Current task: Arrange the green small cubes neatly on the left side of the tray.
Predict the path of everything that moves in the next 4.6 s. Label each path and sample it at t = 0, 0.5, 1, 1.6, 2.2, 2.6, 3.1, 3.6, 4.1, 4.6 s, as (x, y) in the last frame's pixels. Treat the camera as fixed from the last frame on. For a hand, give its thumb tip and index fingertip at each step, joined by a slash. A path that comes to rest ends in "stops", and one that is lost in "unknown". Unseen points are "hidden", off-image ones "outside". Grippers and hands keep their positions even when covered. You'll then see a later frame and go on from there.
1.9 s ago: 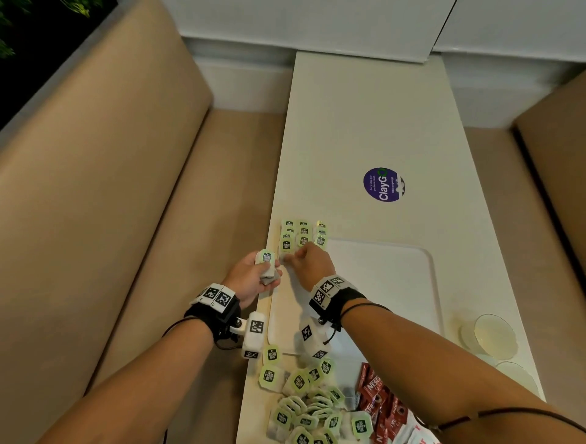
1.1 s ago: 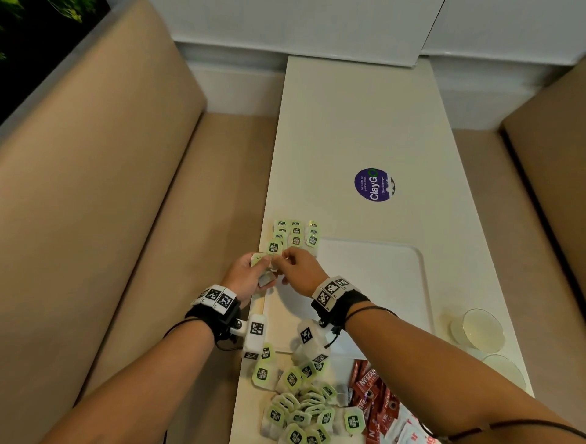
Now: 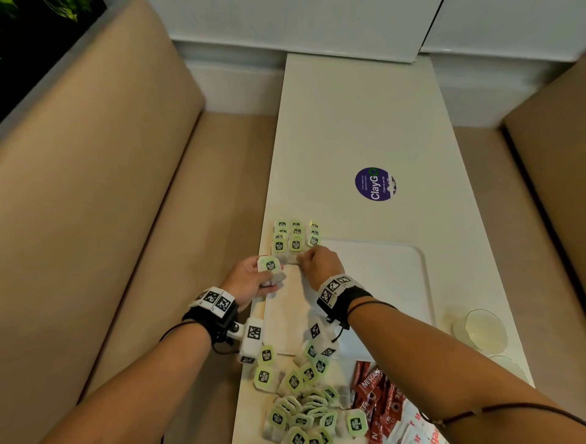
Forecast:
small green and white cube: (270, 265) (279, 262) (310, 252) (311, 248) stops
small green and white cube: hidden (265, 262) (274, 267) (275, 265) (283, 264) (283, 261) (280, 256) stops
left hand: (272, 276)/(277, 264) (278, 268)/(279, 261) (273, 272)/(277, 265) (273, 274)/(278, 263) (279, 274)/(282, 266) (275, 268)/(275, 269) (263, 283)/(267, 282) (272, 325)/(259, 321) (272, 376)/(267, 350) (272, 381)/(267, 371)
right hand: (301, 254)/(306, 264) (286, 269)/(286, 274) (316, 262)/(320, 278) (316, 257)/(324, 262) (289, 268)/(290, 274) (286, 268)/(293, 278) (281, 263)/(288, 269) (282, 289)/(293, 294) (301, 353)/(309, 340) (305, 372)/(315, 357)

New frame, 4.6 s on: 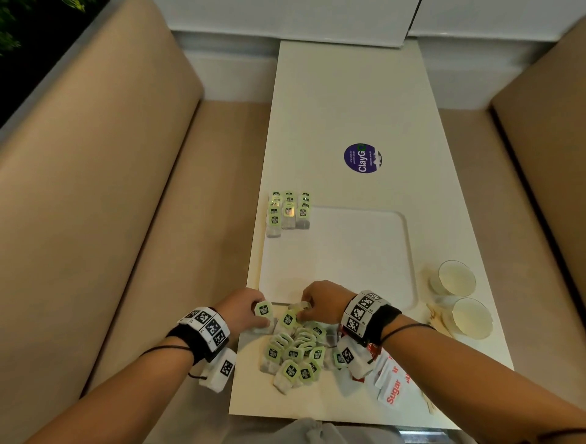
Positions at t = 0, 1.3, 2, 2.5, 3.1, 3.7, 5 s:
small green and white cube: hidden (304, 273) (294, 259) (299, 230) (288, 221) (287, 216) (288, 216)
small green and white cube: hidden hidden hidden (269, 240) (273, 233) (274, 231) (305, 220)
small green and white cube: hidden (279, 267) (271, 260) (254, 246) (257, 238) (256, 238) (261, 225)
left hand: (268, 323)/(263, 316) (299, 269)/(298, 266) (290, 265)/(288, 258) (269, 245)/(271, 244) (271, 237)/(274, 237) (272, 235)/(272, 235) (270, 228)/(276, 224)
right hand: (296, 314)/(306, 305) (301, 267)/(296, 263) (298, 266)/(303, 275) (302, 237)/(305, 247) (292, 230)/(295, 237) (287, 224)/(293, 227) (308, 228)/(311, 230)

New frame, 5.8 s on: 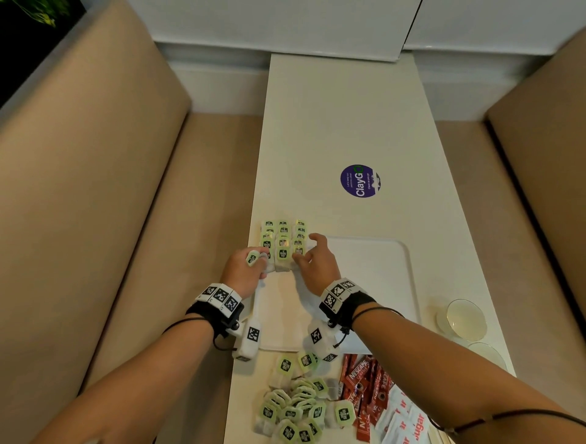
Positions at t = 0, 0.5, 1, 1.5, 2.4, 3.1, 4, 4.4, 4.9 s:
small green and white cube: (252, 258) (246, 262) (250, 260) (252, 263) (247, 270) (247, 272) (282, 264) stops
left hand: (264, 254)/(270, 252) (257, 260)/(264, 258) (262, 261)/(268, 259) (270, 263)/(267, 255) (260, 274)/(264, 271) (245, 278)/(252, 274) (263, 274)/(262, 266) (262, 273)/(269, 268) (262, 278)/(258, 280)
right hand: (298, 252)/(311, 236) (276, 285)/(269, 274) (286, 277)/(280, 272) (281, 268)/(278, 261) (283, 274)/(285, 282) (272, 268)/(277, 275) (291, 274)/(291, 286) (288, 269)/(290, 280) (285, 269)/(291, 284)

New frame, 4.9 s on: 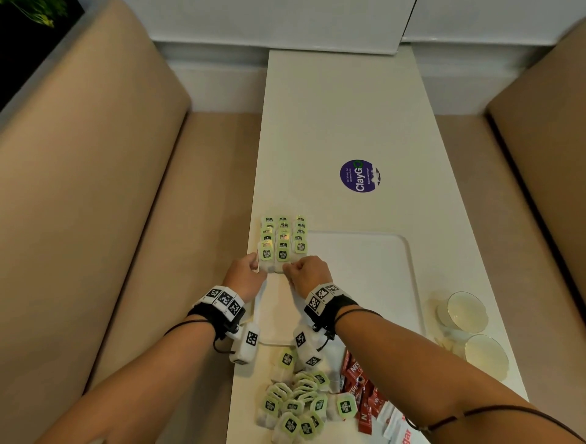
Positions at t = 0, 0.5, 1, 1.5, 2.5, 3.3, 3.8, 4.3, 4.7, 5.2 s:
small green and white cube: hidden hidden hidden hidden (329, 365) (318, 324) (317, 324) (313, 320) (301, 302) (302, 264)
small green and white cube: hidden hidden hidden hidden hidden hidden hidden (283, 312) (275, 303) (268, 281)
left hand: (263, 274)/(259, 275) (279, 316)/(279, 312) (285, 401)/(287, 386) (280, 391)/(279, 386) (290, 336)/(287, 339) (316, 344)/(317, 326) (308, 353)/(313, 338) (305, 318)/(302, 314) (294, 305)/(291, 302) (285, 284)/(282, 281)
right hand: (286, 265)/(291, 279) (298, 312)/(305, 316) (308, 380)/(313, 375) (316, 368)/(323, 373) (320, 360)/(323, 361) (316, 320)/(309, 310) (319, 311)/(314, 309) (313, 303)/(306, 306) (305, 314)/(309, 319) (300, 277)/(311, 293)

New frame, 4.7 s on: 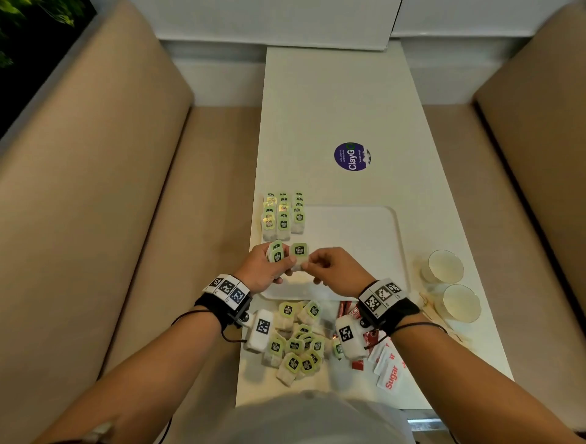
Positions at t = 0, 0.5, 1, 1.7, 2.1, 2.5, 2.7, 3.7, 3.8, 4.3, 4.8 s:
small green and white cube: (299, 252) (301, 225) (296, 222) stops
small green and white cube: (277, 255) (271, 241) (273, 246) (277, 241) (274, 244) (272, 233) (269, 231) stops
small green and white cube: hidden hidden hidden (265, 236) (258, 238) (245, 241) (243, 242) (263, 239) (264, 239) (283, 231) (283, 230)
small green and white cube: hidden hidden hidden hidden hidden hidden hidden (248, 245) (249, 244) (254, 244) (263, 248)
left hand: (294, 257)/(291, 255) (286, 244)/(283, 242) (278, 257)/(282, 247) (276, 249)/(277, 246) (272, 251)/(271, 246) (256, 252)/(258, 250) (252, 250)/(257, 249) (262, 244)/(261, 247) (263, 243)/(263, 245) (259, 255)/(263, 241) (262, 259)/(269, 247)
right hand: (303, 263)/(307, 269) (299, 239)/(309, 252) (299, 237)/(311, 244) (286, 243)/(287, 253) (280, 253)/(283, 260) (280, 241)/(281, 251) (276, 239)/(279, 248) (265, 244)/(270, 250) (265, 247)/(273, 254) (288, 242)/(291, 250) (284, 241)/(291, 251)

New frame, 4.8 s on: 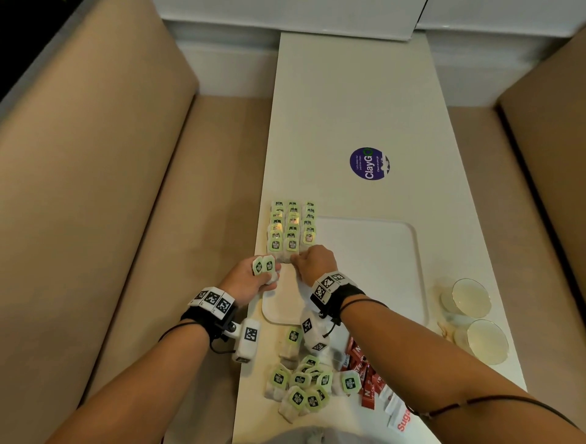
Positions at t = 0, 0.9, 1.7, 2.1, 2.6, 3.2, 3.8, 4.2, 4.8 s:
small green and white cube: (269, 265) (305, 246) stops
small green and white cube: (258, 265) (262, 263) (273, 265) (277, 263) (273, 263) (274, 254) stops
left hand: (268, 278)/(276, 265) (278, 265)/(279, 261) (276, 270)/(280, 272) (278, 270)/(285, 266) (275, 271)/(278, 268) (257, 283)/(258, 285) (282, 319)/(273, 328) (295, 338)/(277, 345) (293, 346)/(285, 347)
right hand: (293, 257)/(299, 269) (308, 256)/(310, 270) (310, 254)/(321, 255) (284, 268)/(286, 276) (282, 268)/(286, 279) (273, 262)/(282, 274) (304, 309)/(304, 308) (317, 345)/(303, 324) (334, 347)/(330, 338)

